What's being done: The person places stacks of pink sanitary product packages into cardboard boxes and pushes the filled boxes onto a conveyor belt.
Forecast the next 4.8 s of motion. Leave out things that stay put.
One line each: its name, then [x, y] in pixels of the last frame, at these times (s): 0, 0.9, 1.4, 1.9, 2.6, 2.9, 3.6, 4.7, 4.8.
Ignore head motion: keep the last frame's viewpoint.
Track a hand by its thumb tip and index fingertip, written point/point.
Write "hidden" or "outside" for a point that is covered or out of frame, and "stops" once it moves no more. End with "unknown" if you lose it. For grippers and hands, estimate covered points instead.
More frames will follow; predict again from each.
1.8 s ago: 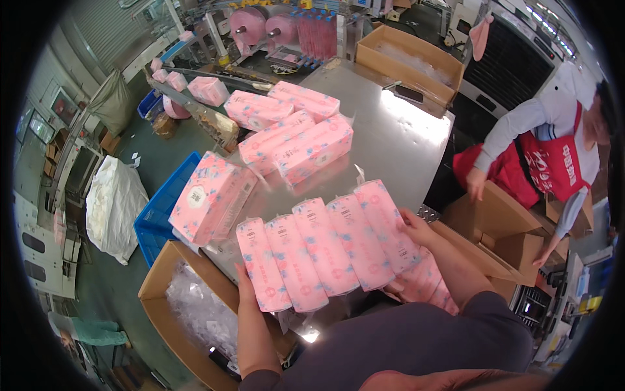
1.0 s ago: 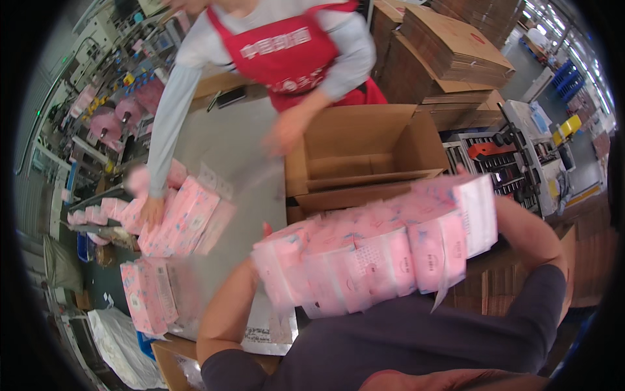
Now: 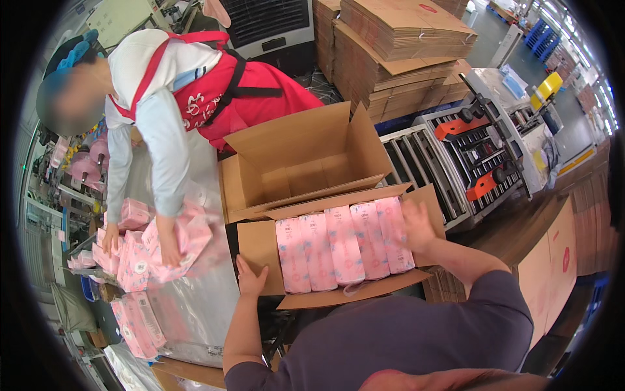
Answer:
cardboard box with red logo: [342, 249] [344, 246] [404, 223] [473, 155] [501, 165] [501, 165] hidden hidden hidden
cardboard box with red logo: [547, 264] [547, 264] [547, 264] [547, 264] [547, 264] [541, 294] [402, 243] [369, 231] [366, 229]
left hand: [266, 267]/[247, 254] [303, 255]/[273, 235] [332, 250]/[324, 246] [413, 170]/[401, 171] [351, 256]/[350, 255] [338, 247]/[337, 249] [290, 290]/[270, 272] [369, 288]/[369, 270] [368, 292]/[367, 269]
right hand: [397, 238]/[396, 211] [379, 214]/[389, 189] [389, 236]/[391, 217] unknown

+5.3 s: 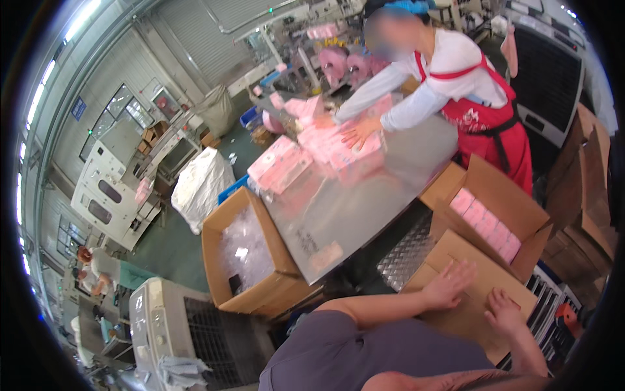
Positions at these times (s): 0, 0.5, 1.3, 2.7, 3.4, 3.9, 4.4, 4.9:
cardboard box with red logo: [469, 293] [445, 276] [468, 310] [466, 279] [450, 271] [449, 277] [439, 265] [436, 245]
small clear plastic hook: hidden hidden hidden [260, 246] [252, 261] [381, 240] hidden hidden
left hand: [453, 298]/[468, 273] [408, 233]/[398, 230] [412, 256]/[411, 253] [269, 252]/[263, 252] [244, 255]/[246, 252] [364, 237]/[373, 232] [246, 245]/[237, 243] [325, 161]/[318, 140]
right hand: [493, 309]/[497, 288] [495, 327]/[486, 323] [522, 350]/[530, 347] [482, 327]/[498, 310] [461, 311]/[480, 304] [469, 296]/[487, 284] [469, 275]/[479, 266] [379, 213]/[386, 204]

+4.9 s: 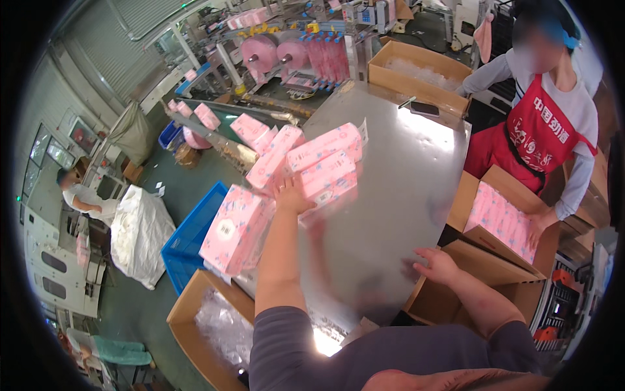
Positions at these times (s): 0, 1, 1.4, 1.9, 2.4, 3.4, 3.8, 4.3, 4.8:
row of pink packages: [312, 163] [336, 160] [368, 252] [374, 267] [370, 265] [506, 314] [463, 299] [458, 295] [441, 287]
row of pink packages: hidden hidden hidden hidden hidden hidden hidden [381, 205] [394, 215]
left hand: [315, 203]/[297, 171] [327, 161]/[314, 161] [360, 289]/[346, 268] [251, 243]/[231, 221] [357, 325]/[368, 294] [422, 270]/[429, 275] [420, 315]/[427, 298] [440, 278]/[439, 271] [259, 229]/[230, 227]
right hand: [416, 267]/[418, 251] [360, 176]/[361, 155] [400, 267]/[398, 241] [403, 273]/[403, 245] [418, 251]/[429, 222] [545, 287]/[529, 290] [466, 322]/[474, 307] [441, 329]/[441, 313] [397, 242]/[407, 204]

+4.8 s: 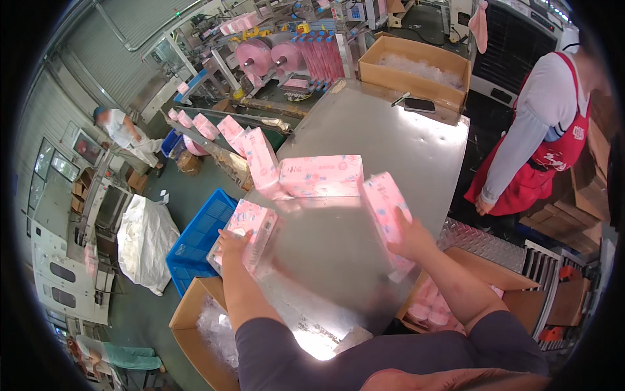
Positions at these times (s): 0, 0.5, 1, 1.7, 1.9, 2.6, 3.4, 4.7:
row of pink packages: [388, 220] [387, 244] [368, 198] [358, 187] [354, 199] [339, 272] [353, 266] [480, 320]
left hand: [254, 235]/[226, 233] [362, 241]/[339, 214] [324, 194]/[307, 184] [313, 200]/[310, 189] [322, 237]/[316, 209] [333, 322]/[323, 288] [283, 262]/[295, 256] [442, 333]/[460, 318]
right hand: [391, 248]/[402, 208] [390, 268]/[411, 231] [388, 216]/[410, 187] [362, 201]/[360, 181] [365, 214]/[366, 189] [392, 271]/[393, 242] [426, 238]/[407, 245] [489, 341]/[502, 321]

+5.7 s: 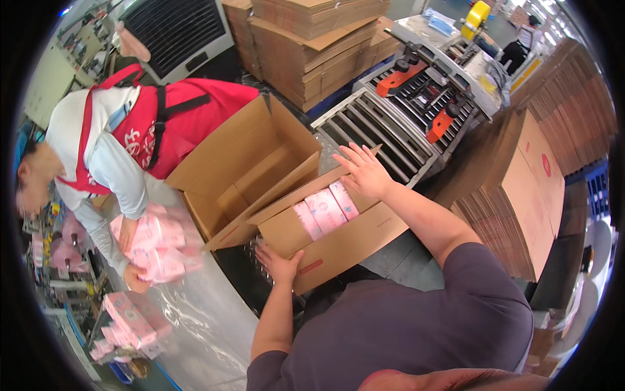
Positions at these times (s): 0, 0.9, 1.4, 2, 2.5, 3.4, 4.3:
cardboard box with red logo: [327, 223] [397, 123] [428, 90] [445, 99] stops
cardboard box with red logo: [532, 191] [532, 191] [532, 191] [532, 191] [544, 185] [328, 234] [329, 204]
left hand: [298, 251]/[266, 239] [347, 165]/[339, 168] [371, 170]/[371, 177] [315, 249]/[308, 247] [311, 270]/[296, 252] [303, 292]/[291, 285] [336, 254]/[317, 239]
right hand: [346, 184]/[342, 162] [389, 137]/[385, 126] [417, 109]/[417, 99] [492, 200]/[509, 188] [542, 210]/[553, 214] [385, 189]/[382, 177] [344, 203]/[333, 200]

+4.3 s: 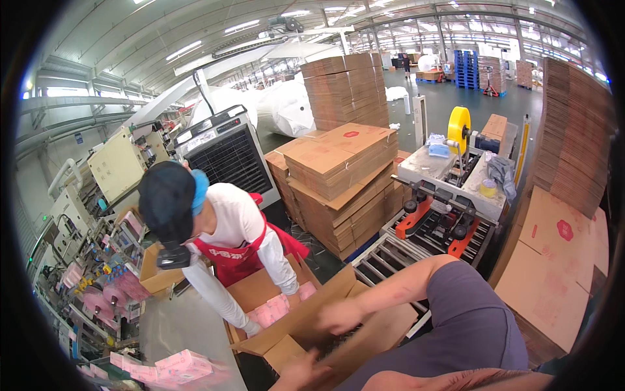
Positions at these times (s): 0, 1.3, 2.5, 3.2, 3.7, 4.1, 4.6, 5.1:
cardboard box with red logo: [332, 327] [375, 325] [330, 343] [350, 318] [363, 309] [350, 318] [338, 331] [336, 333]
left hand: [327, 363]/[317, 351] [319, 362]/[303, 358] outside unknown
right hand: [343, 327]/[335, 324] [339, 366]/[329, 358] [378, 331]/[381, 305] [385, 321]/[385, 307] [388, 315]/[387, 305] [379, 311]/[375, 303] [376, 318]/[372, 313] [375, 323]/[372, 318]

